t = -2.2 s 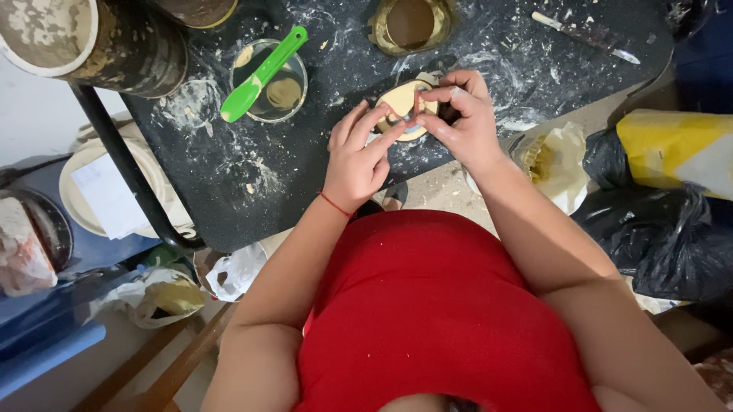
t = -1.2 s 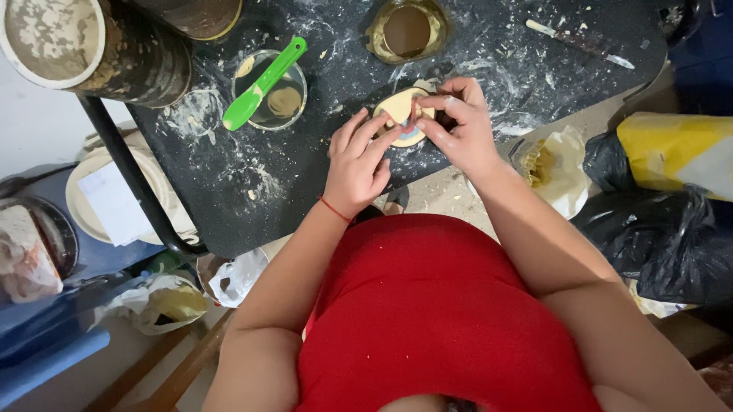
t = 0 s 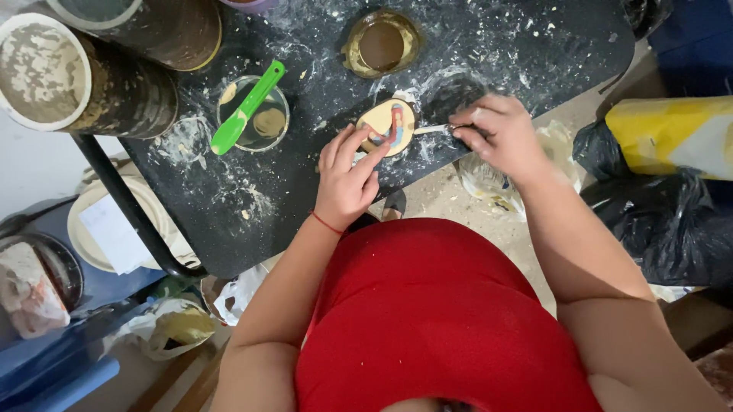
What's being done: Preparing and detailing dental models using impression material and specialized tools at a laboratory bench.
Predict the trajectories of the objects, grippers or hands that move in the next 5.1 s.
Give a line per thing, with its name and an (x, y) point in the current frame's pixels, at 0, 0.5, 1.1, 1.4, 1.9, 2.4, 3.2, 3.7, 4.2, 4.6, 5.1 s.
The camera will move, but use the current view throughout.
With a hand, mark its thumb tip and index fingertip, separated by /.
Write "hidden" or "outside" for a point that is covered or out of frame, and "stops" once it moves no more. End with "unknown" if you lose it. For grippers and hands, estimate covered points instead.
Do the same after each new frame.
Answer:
metal wax knife with dark handle: (464, 125) (450, 119) (447, 111) (454, 111) (454, 137) (445, 146) (337, 99) (431, 162) (432, 149) (440, 139) (447, 127)
left hand: (374, 169)/(388, 146) (372, 168)/(386, 145) (373, 168)/(386, 146) (373, 168)/(385, 145) (373, 168)/(386, 144) (358, 180)/(368, 156) (308, 122)/(221, 68) (370, 195)/(367, 174) stops
right hand: (452, 131)/(451, 127) (444, 122)/(444, 119) (442, 115)/(442, 112) (448, 112)/(444, 106) (446, 137)/(440, 132) (443, 149)/(438, 139) (358, 102)/(335, 89) (430, 166)/(428, 160) (428, 155)/(425, 151) (437, 142)/(439, 141) (439, 133)/(441, 132)

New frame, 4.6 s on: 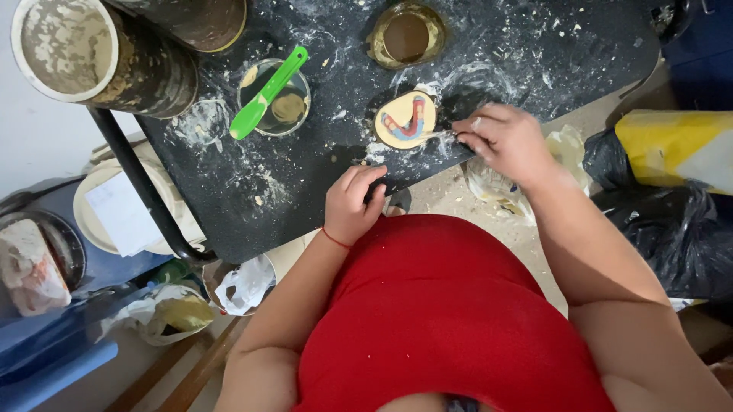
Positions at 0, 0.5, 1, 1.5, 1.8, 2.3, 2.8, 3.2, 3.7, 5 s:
yellow plaster dental model with pink and blue arch: (405, 120) (405, 120) (405, 120) (405, 120) (407, 121) (417, 112) stops
metal wax knife with dark handle: (463, 132) (470, 121) (469, 114) (478, 104) (476, 126) (468, 148) (450, 142) (452, 143) (454, 141) (465, 136)
left hand: (382, 184)/(385, 170) (382, 184)/(387, 169) (383, 185)/(387, 170) (393, 158)/(377, 114) (398, 151)/(390, 81) (424, 152)/(397, 88) (399, 182)/(389, 153) (395, 181)/(393, 162) stops
right hand: (457, 136)/(459, 135) (460, 127)/(462, 126) (466, 117)/(465, 114) (472, 109)/(471, 102) (469, 128)/(469, 124) (464, 152)/(462, 145) (442, 145)/(443, 142) (444, 147)/(440, 139) (451, 147)/(449, 142) (462, 143)/(458, 136)

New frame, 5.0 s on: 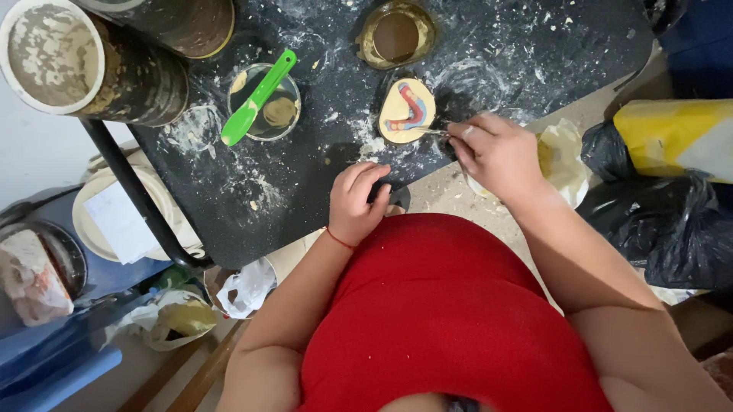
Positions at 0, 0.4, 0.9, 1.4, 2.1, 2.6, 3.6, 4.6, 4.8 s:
metal wax knife with dark handle: (458, 135) (460, 133) (469, 125) (465, 125) (467, 89) (474, 123) (335, 96) (478, 86) (465, 104)
left hand: (387, 184)/(387, 167) (387, 184)/(388, 168) (388, 184)/(389, 168) (388, 183)/(390, 168) (385, 183)/(389, 169) (387, 183)/(389, 168) (292, 102)/(237, 41) (399, 163)/(364, 93) (414, 169)/(371, 79)
right hand: (455, 142)/(451, 135) (455, 141)/(453, 136) (465, 131)/(462, 128) (459, 130)/(457, 126) (461, 94)/(456, 81) (466, 129)/(465, 125) (341, 109)/(331, 104) (483, 76)/(470, 87) (468, 93)/(455, 110)

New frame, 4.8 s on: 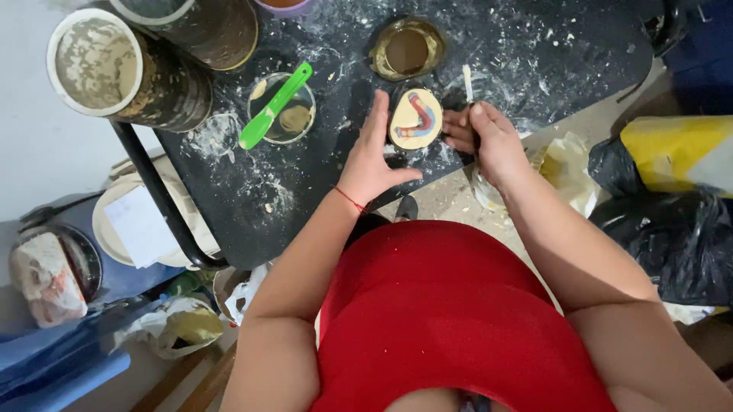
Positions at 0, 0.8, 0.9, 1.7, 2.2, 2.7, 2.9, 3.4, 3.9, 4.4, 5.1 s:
yellow plaster dental model with pink and blue arch: (416, 119) (416, 119) (416, 119) (413, 130) (419, 135) stops
metal wax knife with dark handle: (472, 114) (467, 107) (471, 112) (474, 138) (482, 149) (467, 156) (463, 155) stops
left hand: (423, 176)/(383, 91) (394, 172)/(360, 117) (395, 165)/(376, 101) (404, 156)/(389, 98) (421, 164)/(399, 110) (414, 183)/(390, 132) (403, 197)/(386, 162) (394, 203)/(391, 180) stops
right hand: (474, 104)/(462, 120) (461, 112)/(457, 108) (457, 118)/(453, 112) (469, 139)/(466, 137) (477, 155)/(475, 153) (460, 163)/(455, 154) (459, 159)/(454, 151) (457, 155)/(452, 149) (459, 151)/(454, 146) (453, 151)/(454, 144) (451, 149)/(459, 152)

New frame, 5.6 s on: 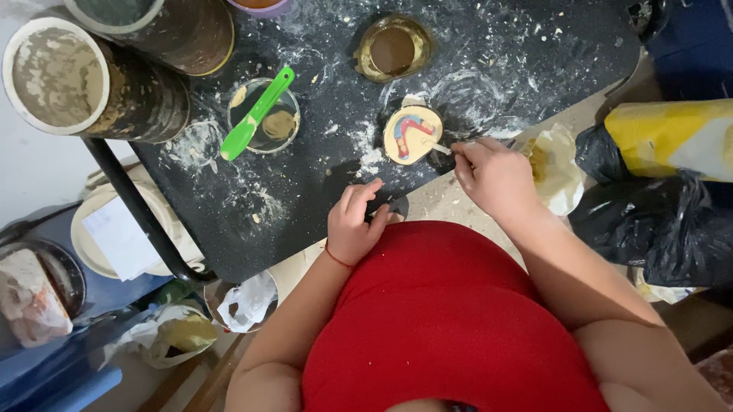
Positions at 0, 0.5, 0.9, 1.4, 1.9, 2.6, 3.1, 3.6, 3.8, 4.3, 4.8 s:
metal wax knife with dark handle: (466, 159) (476, 156) (463, 159) (459, 164) (445, 140) (328, 101) (396, 91) (455, 164) (453, 170) (450, 167) (456, 153)
left hand: (384, 205)/(381, 185) (383, 204)/(379, 182) (385, 205)/(382, 184) (384, 205)/(382, 184) (322, 170)/(301, 146) (308, 117)/(237, 62) (330, 135)/(247, 70) (383, 203)/(379, 181) stops
right hand: (457, 158)/(455, 153) (466, 159)/(463, 149) (455, 162)/(454, 154) (451, 166)/(449, 162) (437, 142)/(426, 139) (331, 105)/(327, 109) (385, 98)/(386, 94) (447, 166)/(446, 157) (445, 171)/(445, 164) (445, 167)/(441, 159) (450, 156)/(447, 151)

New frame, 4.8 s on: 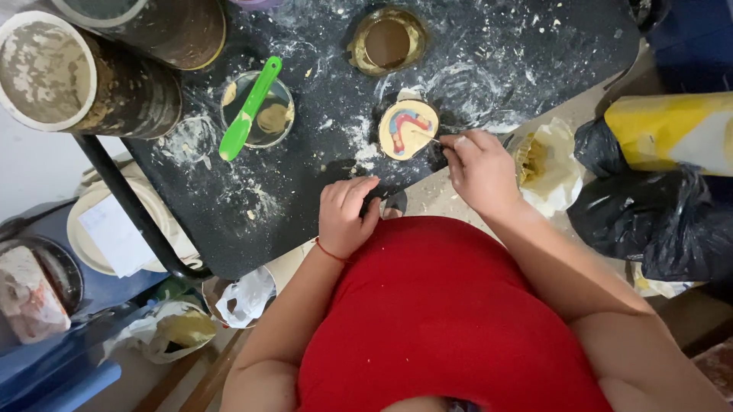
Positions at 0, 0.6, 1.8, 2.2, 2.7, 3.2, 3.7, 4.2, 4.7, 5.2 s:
metal wax knife with dark handle: (454, 147) (451, 155) (322, 96) (404, 89) (433, 176) (447, 166) (447, 159) (447, 155) (457, 156) (444, 147)
left hand: (377, 196)/(378, 178) (376, 196)/(377, 178) (300, 113)/(225, 61) (321, 126)/(242, 72) (375, 197)/(371, 177) stops
right hand: (448, 150)/(444, 145) (449, 159)/(446, 155) (317, 105)/(319, 107) (403, 93)/(393, 81) (432, 180)/(432, 171) (444, 171)/(442, 161) (442, 163)/(440, 153) (442, 161)/(439, 149) (451, 161)/(449, 149) (436, 153)/(434, 143)

